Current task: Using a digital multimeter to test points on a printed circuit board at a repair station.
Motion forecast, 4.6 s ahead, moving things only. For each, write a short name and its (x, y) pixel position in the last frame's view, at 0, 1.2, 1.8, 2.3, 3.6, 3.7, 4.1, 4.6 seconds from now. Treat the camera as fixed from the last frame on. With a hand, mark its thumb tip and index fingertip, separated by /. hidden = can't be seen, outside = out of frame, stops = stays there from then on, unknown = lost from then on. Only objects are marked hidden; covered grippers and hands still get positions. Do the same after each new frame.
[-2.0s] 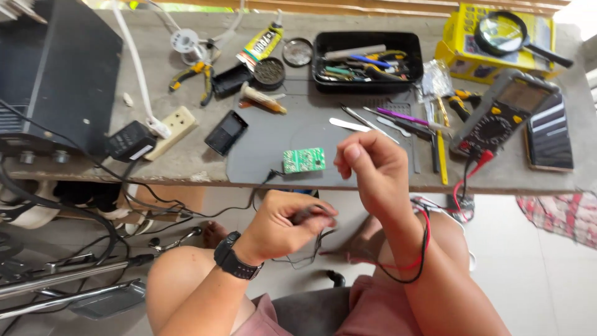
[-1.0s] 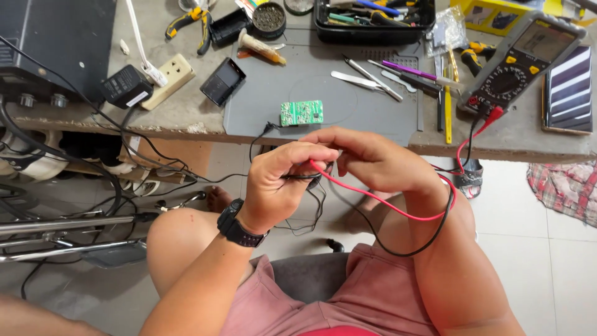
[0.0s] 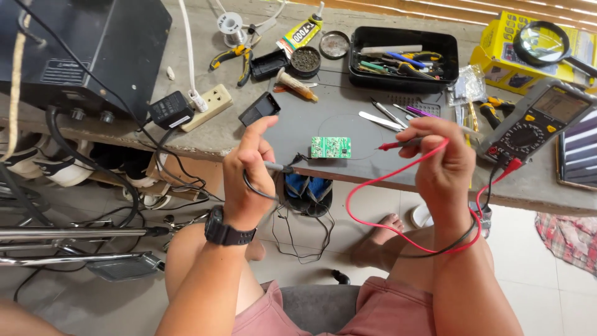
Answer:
grey multimeter probe with red lead: (407, 143) (355, 154) stops
grey multimeter probe with black lead: (271, 166) (278, 137) (279, 138) (280, 139) (283, 142) stops
left hand: (243, 149)/(274, 121) (295, 138)/(294, 137) (296, 140)/(296, 139) (297, 140)/(296, 140) (302, 143)/(304, 141) stops
right hand: (433, 138)/(412, 126) (330, 151)/(334, 147) stops

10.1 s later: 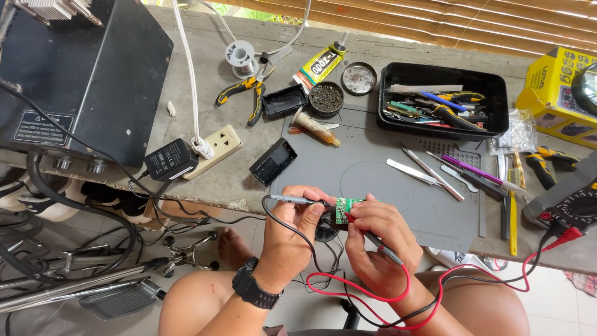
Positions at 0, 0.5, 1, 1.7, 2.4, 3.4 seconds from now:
grey multimeter probe with red lead: (378, 243) (378, 243) (377, 242) (375, 242) (377, 243) (423, 220)
grey multimeter probe with black lead: (298, 200) (299, 200) (299, 199) (297, 199) (297, 198) (288, 207)
left hand: (319, 204)/(318, 201) (320, 205)/(319, 201) (319, 204)/(318, 201) (320, 204)/(319, 200) (319, 203)/(319, 200) (310, 216)/(316, 213)
right hand: (354, 221)/(355, 227) (354, 221)/(355, 227) (354, 221)/(354, 227) (354, 222)/(353, 225) (353, 222)/(352, 226) (388, 229)/(397, 203)

